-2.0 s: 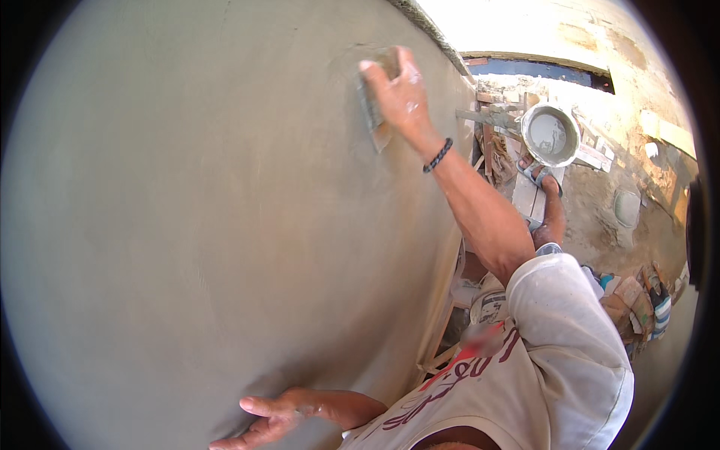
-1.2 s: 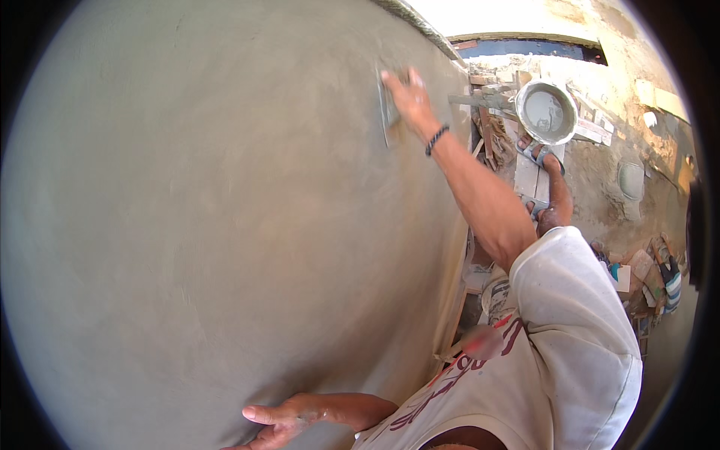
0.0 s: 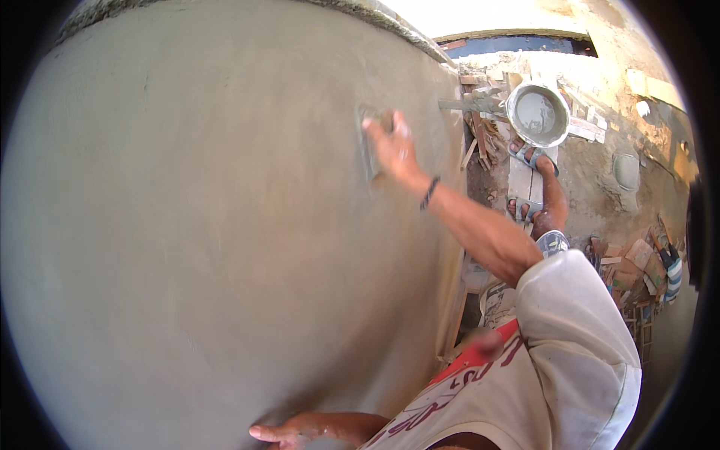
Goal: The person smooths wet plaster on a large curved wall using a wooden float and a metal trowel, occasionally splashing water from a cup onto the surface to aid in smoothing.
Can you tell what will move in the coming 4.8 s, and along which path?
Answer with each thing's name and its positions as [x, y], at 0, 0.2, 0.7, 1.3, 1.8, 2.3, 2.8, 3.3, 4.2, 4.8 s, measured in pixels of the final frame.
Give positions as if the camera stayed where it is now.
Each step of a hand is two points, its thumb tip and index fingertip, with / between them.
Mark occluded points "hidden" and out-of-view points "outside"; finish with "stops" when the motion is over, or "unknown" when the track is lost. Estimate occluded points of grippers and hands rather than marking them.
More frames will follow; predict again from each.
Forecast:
metal trowel with wooden handle: [375, 143] [385, 80] [380, 81] [285, 51] [268, 191] [365, 125] [293, 66] [344, 228] [21, 251] hidden
right hand: [358, 108]/[378, 95] [374, 62]/[392, 60] [361, 51]/[381, 49] [266, 24]/outside [264, 174]/[285, 118] [360, 90]/[381, 82] [275, 69]/[310, 38] [337, 233]/[352, 198] unknown

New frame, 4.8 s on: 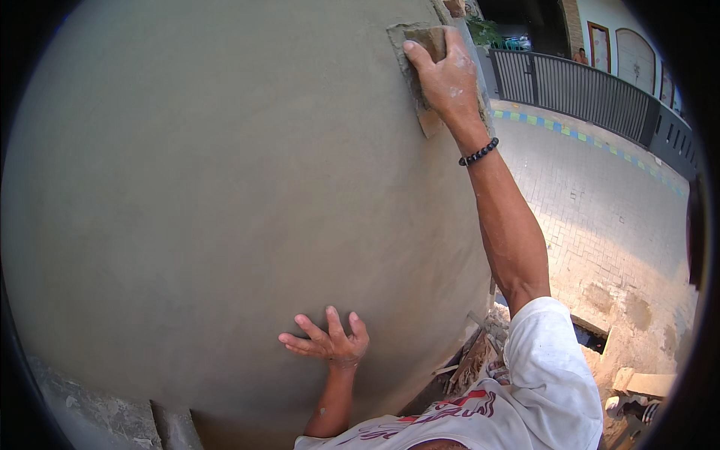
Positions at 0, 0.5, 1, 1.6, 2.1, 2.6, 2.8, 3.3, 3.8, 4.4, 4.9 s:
metal trowel with wooden handle: [421, 74] [421, 44] [422, 34] outside outside [83, 245] [78, 161] [105, 298] [47, 342] [139, 270] [148, 329]
left hand: [349, 317]/[326, 306] [350, 311]/[332, 300] [302, 352]/[252, 352] [258, 334]/[208, 352] [265, 333]/[213, 343] [251, 350]/[179, 361] [257, 369]/[196, 377] [308, 363]/[256, 372] [318, 370]/[266, 377] [320, 372]/[277, 378] [328, 365]/[281, 369]
right hand: [405, 59]/[429, 53] [392, 29]/[417, 23] [398, 12]/[423, 5] outside unknown

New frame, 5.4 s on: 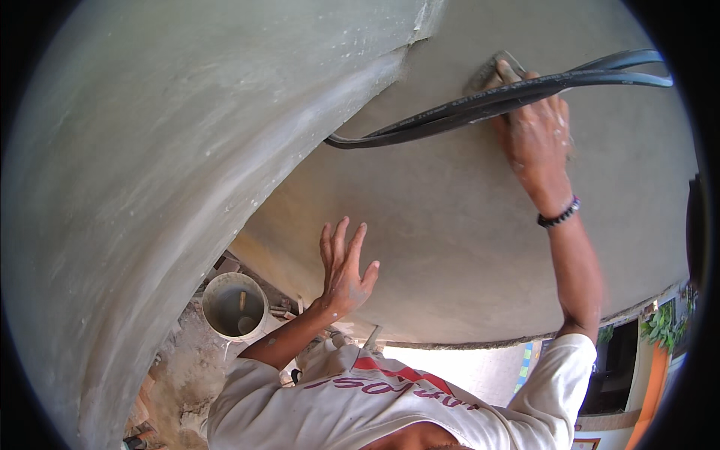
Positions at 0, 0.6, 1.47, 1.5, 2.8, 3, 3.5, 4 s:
metal trowel with wooden handle: [506, 88] [420, 141] [410, 177] [413, 174] [400, 216] [410, 275] [421, 298] [444, 302]
left hand: [375, 266]/[365, 226] [340, 265]/[334, 228] [335, 267]/[338, 240] [335, 267]/[338, 241] [361, 284]/[355, 271] [351, 278]/[342, 266] [352, 271]/[343, 257] [379, 284]/[378, 273]
right hand: [489, 112]/[490, 75] [397, 140]/[397, 112] [394, 175]/[393, 157] [398, 171]/[397, 152] [405, 228]/[411, 221] [413, 276]/[413, 270] [421, 297]/[423, 292] [435, 299]/[447, 296]

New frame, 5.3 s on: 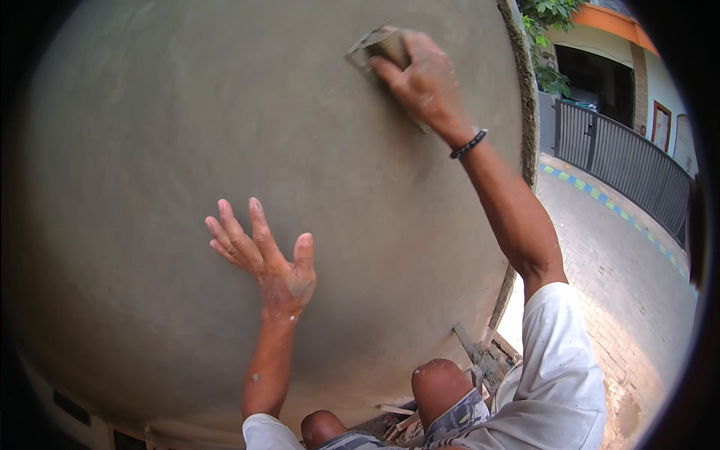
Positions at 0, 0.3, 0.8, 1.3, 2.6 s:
metal trowel with wooden handle: [385, 65] [393, 182] [477, 168] [499, 70] outside
left hand: [307, 234]/[251, 201] [333, 210]/[284, 172] [347, 195]/[311, 152] [336, 194]/[305, 155] [285, 236]/[224, 229]
right hand: [382, 82]/[394, 52] [397, 177]/[400, 141] [469, 152]/[484, 133] [492, 47]/[503, 48] outside

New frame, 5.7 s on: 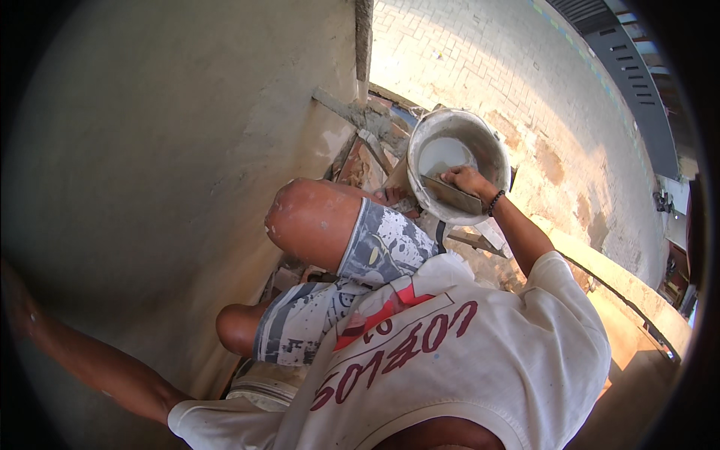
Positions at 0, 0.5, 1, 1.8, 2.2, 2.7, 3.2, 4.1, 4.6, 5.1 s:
metal trowel with wooden handle: [452, 193] [457, 100] hidden hidden hidden hidden hidden hidden hidden hidden
right hand: [444, 176]/[444, 179] [462, 68]/[430, 60] unknown

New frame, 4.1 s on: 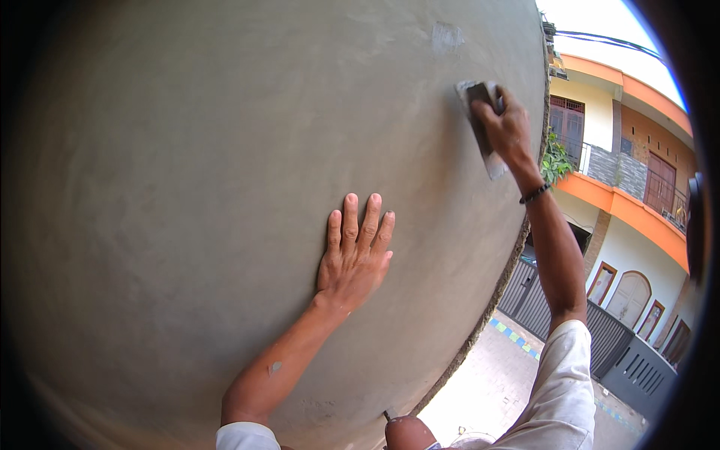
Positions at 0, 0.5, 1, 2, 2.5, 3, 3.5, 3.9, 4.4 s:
metal trowel with wooden handle: [481, 126] [470, 117] [474, 148] [454, 140] [440, 123] [431, 147] [429, 86] [454, 55] [394, 87]
left hand: [386, 255]/[391, 214] [359, 285]/[346, 248] [341, 331]/[313, 293] [345, 348]/[319, 305] [329, 346]/[303, 302] [319, 344]/[287, 300] [299, 337]/[269, 297] [315, 363]/[283, 318] [306, 285]/[283, 237]
right hand: [478, 89]/[495, 80] [459, 80]/[476, 69] [466, 109]/[480, 97] [444, 97]/[462, 82] [429, 87]/[448, 74] [424, 116]/[445, 94] [418, 51]/[442, 34] [432, 30]/[456, 17] [400, 63]/[419, 37]

